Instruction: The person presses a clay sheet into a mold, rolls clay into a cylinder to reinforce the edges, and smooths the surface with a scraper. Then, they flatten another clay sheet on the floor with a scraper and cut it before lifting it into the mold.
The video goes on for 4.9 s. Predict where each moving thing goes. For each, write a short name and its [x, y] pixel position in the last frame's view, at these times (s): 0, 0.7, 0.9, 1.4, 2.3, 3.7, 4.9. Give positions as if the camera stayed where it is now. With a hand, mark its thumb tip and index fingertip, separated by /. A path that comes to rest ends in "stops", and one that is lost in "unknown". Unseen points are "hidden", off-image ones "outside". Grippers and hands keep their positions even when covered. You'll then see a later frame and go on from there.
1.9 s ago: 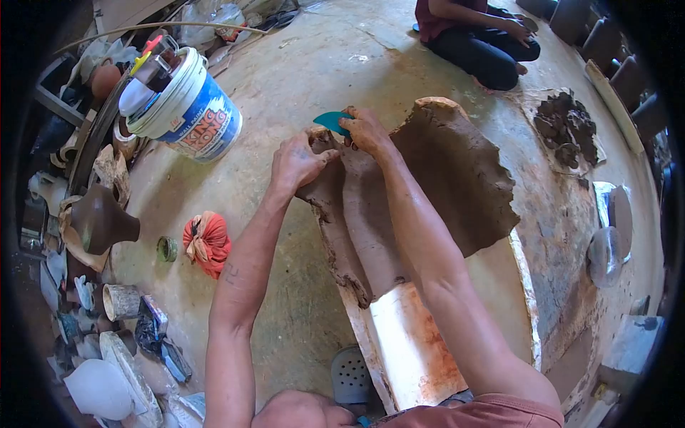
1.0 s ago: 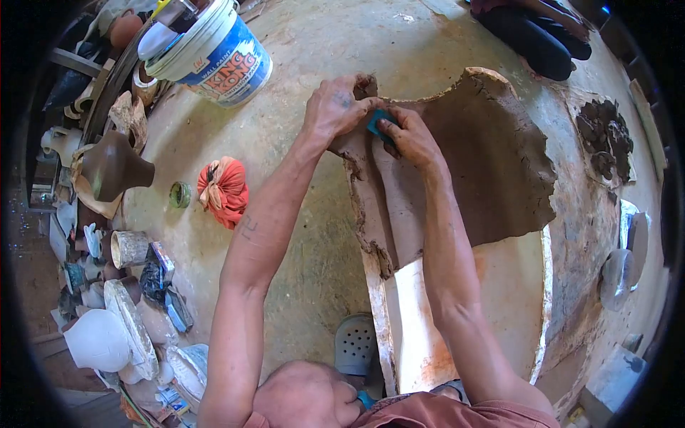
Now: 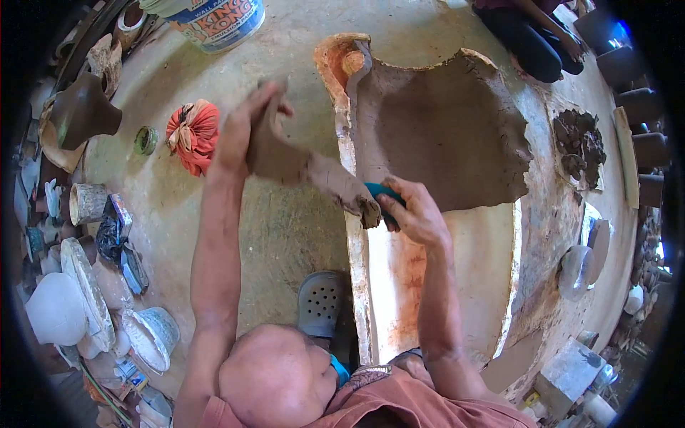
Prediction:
teal plastic scraper: [382, 195] [432, 229] [416, 244] stops
piece of brown clay: [294, 160] [305, 253] [322, 243] [319, 249] [607, 379] [626, 347] hidden
left hand: [271, 83]/[285, 89] [291, 225]/[331, 200] [301, 214]/[335, 188] [305, 220]/[333, 192] unknown
right hand: [377, 197]/[378, 201] [438, 226]/[439, 231] [457, 171]/[444, 154] [380, 128]/[402, 108] unknown

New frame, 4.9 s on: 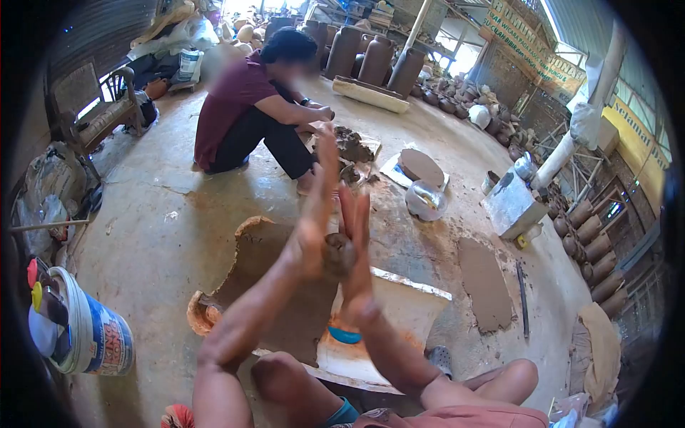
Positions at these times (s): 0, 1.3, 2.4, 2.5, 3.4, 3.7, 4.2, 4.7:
piece of brown clay: [337, 255] [181, 287] [307, 294] [282, 299] [272, 289] [257, 287] [263, 304] [249, 304]
left hand: [279, 225]/[325, 157] [135, 284]/[160, 269] [283, 317]/[282, 239] [275, 316]/[280, 242] [265, 273]/[262, 262] [245, 277]/[250, 257] [247, 306]/[258, 256] [231, 294]/[241, 260]
right hand: [397, 289]/[373, 191] [308, 307]/[318, 303] [324, 284]/[309, 218] [316, 300]/[299, 231] [326, 272]/[324, 231] [322, 255]/[299, 229] [280, 326]/[267, 269] [243, 309]/[244, 259]

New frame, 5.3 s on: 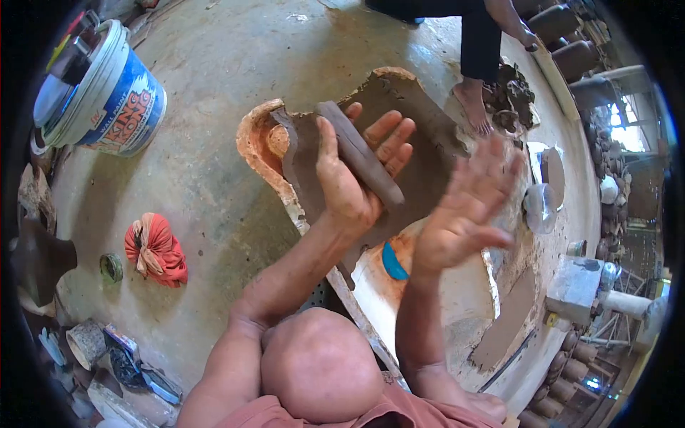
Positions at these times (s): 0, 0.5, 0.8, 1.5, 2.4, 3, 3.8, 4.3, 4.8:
piece of brown clay: [361, 155] [382, 175] [347, 115] [266, 130] [262, 135] [259, 128] [266, 146] stops
left hand: [317, 120]/[358, 104] [331, 151]/[380, 101] [320, 133]/[322, 92] [313, 161]/[225, 157] [284, 145]/[237, 136] [270, 135]/[244, 122] [261, 119]/[259, 112] [264, 117]/[258, 111] [274, 114]/[276, 112]
right hand: [506, 219]/[515, 143] [401, 187]/[426, 105] [346, 135]/[360, 89] [262, 119]/[249, 88] [253, 117]/[251, 91] [265, 109]/[267, 93] [265, 108]/[262, 92] [274, 115]/[277, 106] [296, 114]/[298, 106]

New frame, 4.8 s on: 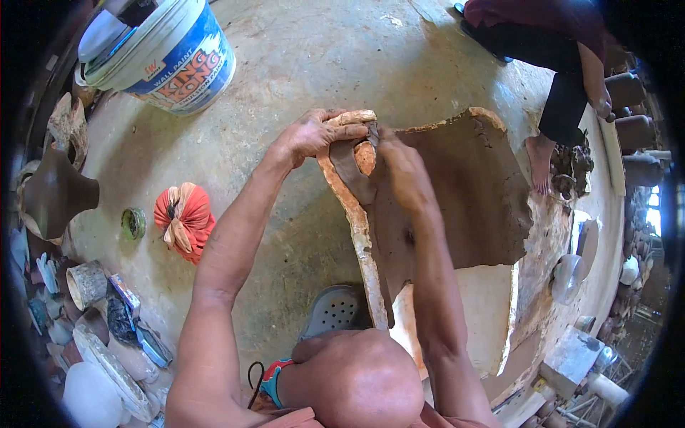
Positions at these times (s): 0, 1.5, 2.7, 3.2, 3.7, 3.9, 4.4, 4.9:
piece of brown clay: [347, 160] [346, 160] [346, 157] [348, 168] [357, 176] [347, 141] [343, 144] [343, 155]
left hand: [367, 130]/[365, 123] [373, 122]/[369, 124] [339, 124]/[348, 115] [331, 131]/[325, 116] [358, 153]/[302, 130] [393, 200]/[304, 150] [383, 194]/[299, 159] [387, 212]/[307, 157]
right hand: [393, 139]/[391, 126] [372, 154]/[371, 131] [334, 176]/[356, 113] [333, 195]/[345, 128] [323, 125]/[366, 72] [333, 157]/[361, 80] [319, 165]/[328, 78] [356, 205]/[377, 111]

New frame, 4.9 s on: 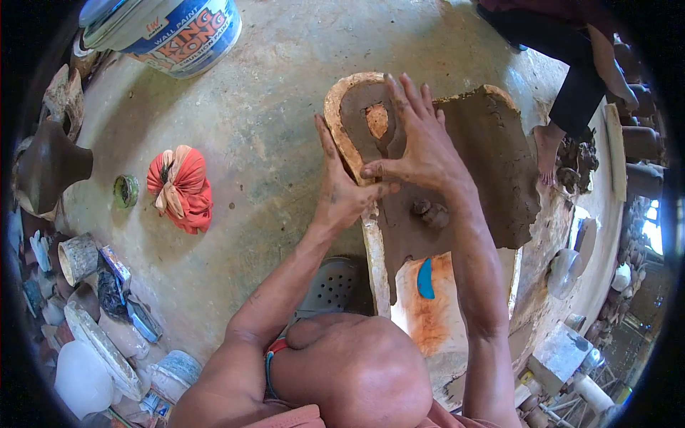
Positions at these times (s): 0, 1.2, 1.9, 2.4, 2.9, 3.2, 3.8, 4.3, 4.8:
teal plastic scraper: [425, 279] [425, 279] [444, 284] [452, 290] [526, 279] [526, 261] [527, 202] [515, 155] [508, 145]
piece of brown clay: [354, 116] [355, 116] [370, 103] stops
piece of brown clay: hidden [521, 195] [521, 195] [521, 195] [511, 219] [511, 225] [525, 219] [561, 164] [570, 144]
left hand: [398, 178]/[314, 116] [392, 160]/[317, 114] [387, 143]/[316, 87] [537, 229]/[571, 211] [522, 222]/[536, 228] [526, 220]/[528, 226] [539, 218]/[542, 220] [588, 176]/[593, 172] [597, 145]/[602, 137]
right hand: [365, 169]/[393, 73] [358, 152]/[420, 89] [431, 288]/[440, 274] [439, 288]/[442, 286] [511, 261]/[503, 254] [511, 246]/[505, 238] [517, 191]/[509, 186] [504, 147]/[493, 142] [499, 142]/[490, 136]

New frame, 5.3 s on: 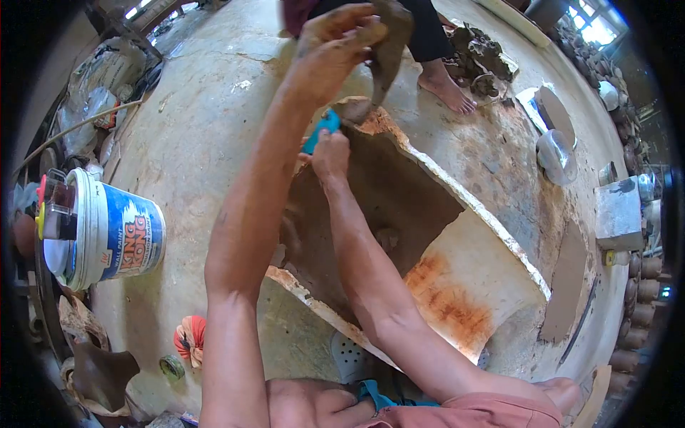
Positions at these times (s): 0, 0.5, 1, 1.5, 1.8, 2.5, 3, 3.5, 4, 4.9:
teal plastic scraper: [323, 128] [346, 137] [446, 249] [449, 296] stops
piece of brown clay: [385, 56] [294, 152] [391, 168] [427, 194] [523, 199] [584, 243] [569, 287] [566, 310] [517, 242] [567, 324]
left hand: [376, 30]/[379, 11] [257, 85]/[259, 65] [344, 75]/[357, 28] [370, 102]/[388, 72] [539, 209]/[533, 152] [610, 242]/[598, 194] [600, 222]/[578, 248] [523, 184]/[510, 206] [440, 204]/[419, 186] [628, 305]/[608, 186]
right hand: [329, 123]/[320, 130] [346, 146]/[336, 142] [447, 252]/[455, 245] [457, 234]/[486, 184] [489, 257]/[521, 187] [553, 241]/[586, 221] [565, 283]/[578, 266] [551, 298]/[570, 292] [517, 257]/[520, 226] [598, 348]/[626, 232]

